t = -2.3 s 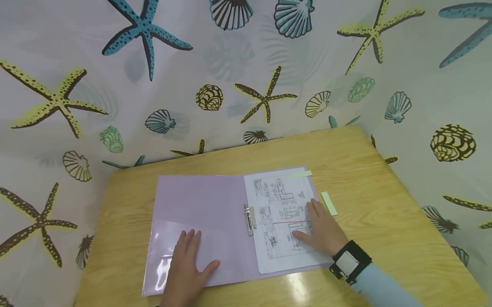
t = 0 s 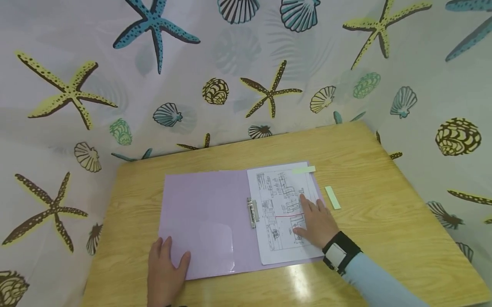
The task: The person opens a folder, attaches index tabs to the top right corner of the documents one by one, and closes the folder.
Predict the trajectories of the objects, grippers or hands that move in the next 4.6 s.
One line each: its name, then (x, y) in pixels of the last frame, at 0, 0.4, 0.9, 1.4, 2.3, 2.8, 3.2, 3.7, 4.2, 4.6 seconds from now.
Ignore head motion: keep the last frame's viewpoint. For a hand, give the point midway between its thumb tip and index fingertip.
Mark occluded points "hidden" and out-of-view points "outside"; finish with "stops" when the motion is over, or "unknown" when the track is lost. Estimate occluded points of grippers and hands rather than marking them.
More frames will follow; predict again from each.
white technical drawing sheet: (285, 213) (285, 213) (284, 211) (280, 209) (279, 202) (282, 204) (267, 203) (238, 215) stops
right hand: (296, 210) (294, 211) (296, 201) (285, 202) (291, 187) (296, 207) (265, 210) (251, 212) (249, 213) unknown

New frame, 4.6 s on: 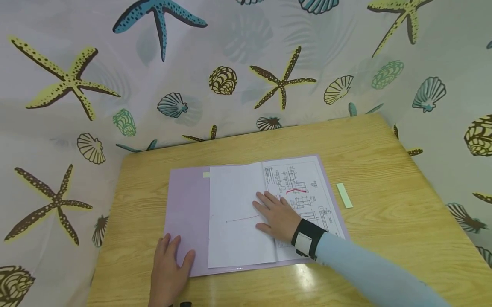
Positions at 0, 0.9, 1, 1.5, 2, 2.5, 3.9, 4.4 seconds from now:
pale green index tab pad: (344, 195) (344, 195) (344, 195) (344, 195) (344, 195) (344, 194) (328, 189) (296, 203)
left hand: (190, 240) (190, 239) (190, 239) (191, 238) (207, 228) (229, 211) (250, 216) (257, 215)

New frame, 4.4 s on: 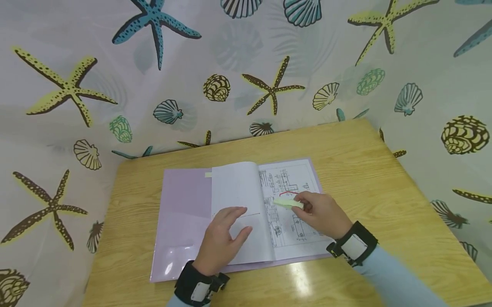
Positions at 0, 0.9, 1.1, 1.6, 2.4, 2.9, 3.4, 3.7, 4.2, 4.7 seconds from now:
pale green index tab pad: (288, 203) (257, 224) (256, 224) (255, 222) (260, 219) (261, 218) (265, 216) (276, 210) (309, 194) (332, 191)
single pale green index tab: hidden hidden hidden hidden (245, 216) (240, 216) (231, 213) (229, 212) (227, 216) (228, 216)
left hand: (251, 215) (262, 222) (261, 220) (260, 218) (245, 211) (239, 212) (230, 211) (228, 211) (227, 214) unknown
right hand: (292, 204) (262, 221) (261, 218) (260, 219) (260, 217) (263, 215) (267, 214) (279, 208) (313, 193) (336, 190)

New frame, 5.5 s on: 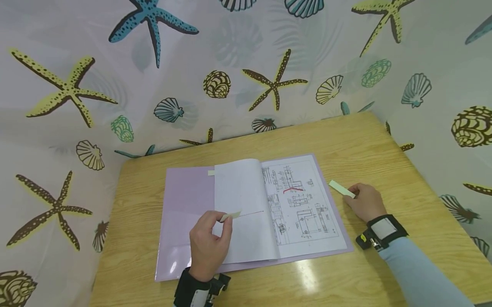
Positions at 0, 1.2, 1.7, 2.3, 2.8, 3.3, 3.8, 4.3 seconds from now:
single pale green index tab: (231, 216) (253, 214) (255, 214) (257, 218) (263, 221) (262, 224) (265, 223) (269, 220)
left hand: (230, 215) (250, 217) (256, 220) (259, 220) (258, 217) (258, 219) stops
right hand: (343, 192) (271, 216) (254, 224) (263, 223) (270, 226) (275, 226) (277, 223) (275, 216)

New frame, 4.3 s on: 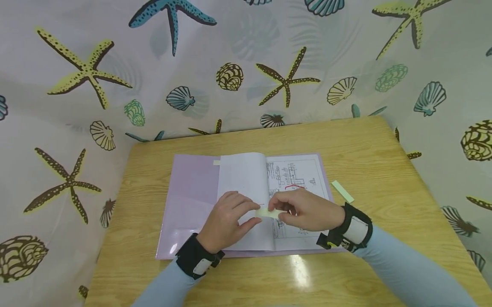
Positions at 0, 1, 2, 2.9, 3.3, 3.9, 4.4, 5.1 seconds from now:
single pale green index tab: (268, 213) (304, 174) (308, 161) stops
left hand: (262, 211) (282, 202) (292, 212) unknown
right hand: (275, 210) (300, 171) (307, 159) stops

